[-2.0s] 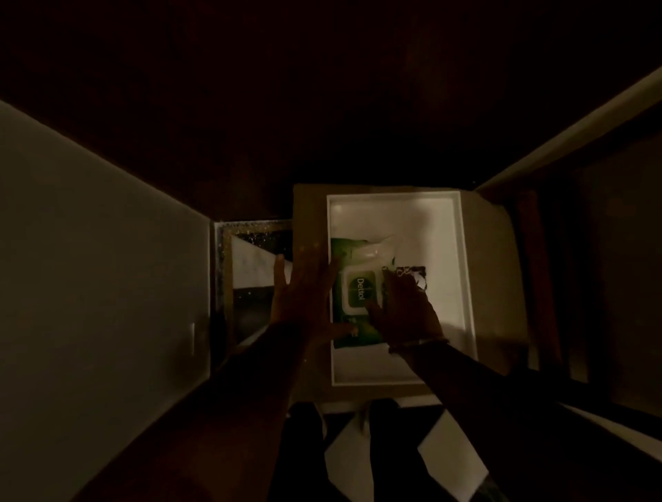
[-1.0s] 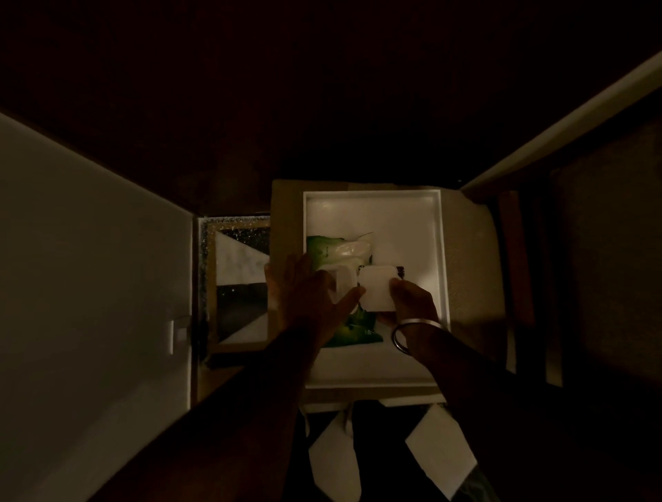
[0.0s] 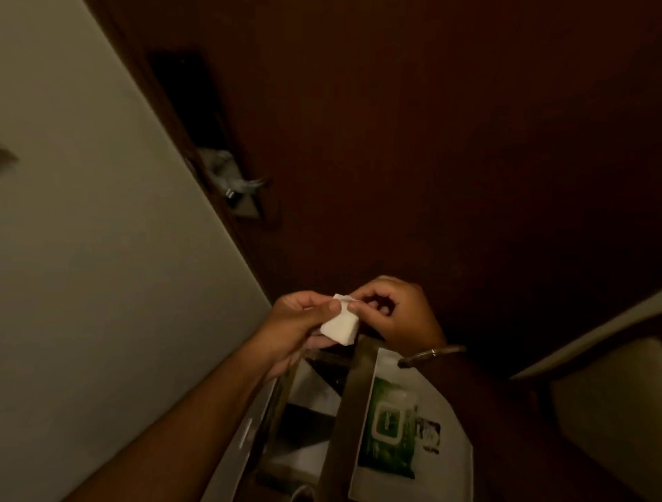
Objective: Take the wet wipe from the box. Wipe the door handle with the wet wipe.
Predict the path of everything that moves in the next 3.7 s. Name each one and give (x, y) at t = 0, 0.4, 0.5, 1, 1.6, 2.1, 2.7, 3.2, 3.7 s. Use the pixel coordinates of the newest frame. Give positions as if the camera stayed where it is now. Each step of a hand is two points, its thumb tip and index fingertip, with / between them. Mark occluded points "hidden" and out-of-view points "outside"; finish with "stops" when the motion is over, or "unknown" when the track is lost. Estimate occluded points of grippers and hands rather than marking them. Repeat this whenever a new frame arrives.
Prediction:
white wet wipe: (341, 322) (235, 192) (224, 210) (219, 188) (260, 196) (241, 193) (245, 196) (253, 205) (266, 200)
left hand: (333, 301)/(337, 301) (212, 178)/(227, 184) (188, 172)/(200, 175) (210, 178)/(211, 158) (237, 197)/(233, 189) (225, 192)/(224, 189) (229, 199)/(233, 170) (250, 208)/(246, 198) (250, 204)/(251, 181)
right hand: (347, 301)/(347, 291) (245, 225)/(250, 222) (242, 261)/(259, 261) (250, 4)/outside (248, 28)/outside (249, 25)/outside stops

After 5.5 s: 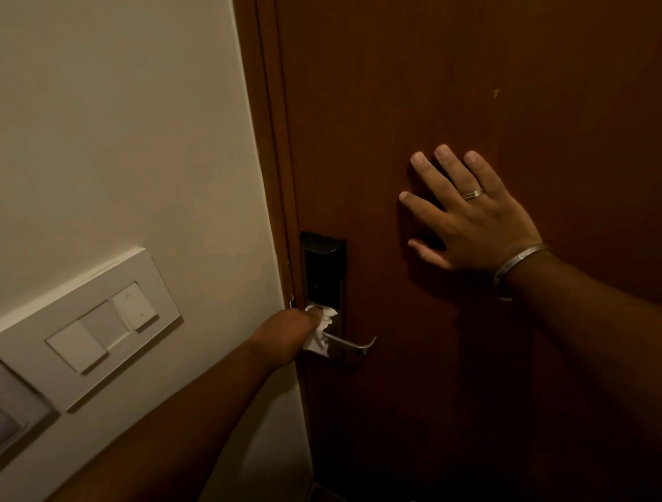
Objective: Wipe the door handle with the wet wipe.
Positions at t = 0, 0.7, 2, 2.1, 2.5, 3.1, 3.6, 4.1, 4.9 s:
white wet wipe: (320, 330) (334, 341) (367, 361) (370, 358) (377, 357) (372, 349) (317, 321) (326, 326) (374, 355)
left hand: (324, 325)/(314, 321) (319, 366)/(335, 336) (363, 355)/(361, 346) (360, 360)/(361, 349) (373, 355)/(362, 347) (353, 364)/(358, 347) (297, 330)/(309, 308) (302, 338)/(319, 312) (357, 367)/(362, 338)

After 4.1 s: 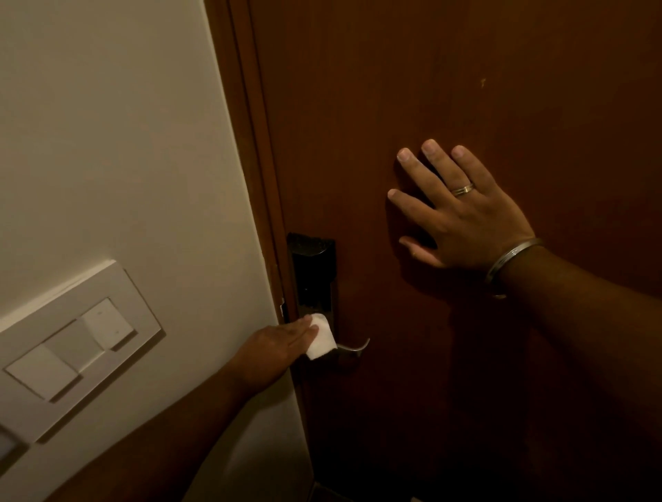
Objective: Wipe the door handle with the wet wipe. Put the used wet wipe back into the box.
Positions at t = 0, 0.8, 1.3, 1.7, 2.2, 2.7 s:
white wet wipe: (321, 336) (370, 365) (386, 377) (452, 450) outside outside
left hand: (296, 350)/(313, 323) (353, 378)/(358, 348) (377, 375)/(382, 357) (444, 434)/(429, 396) outside outside
right hand: (403, 229)/(401, 174) (405, 240)/(401, 187) (405, 241)/(399, 190) (524, 430)/(513, 418) outside outside

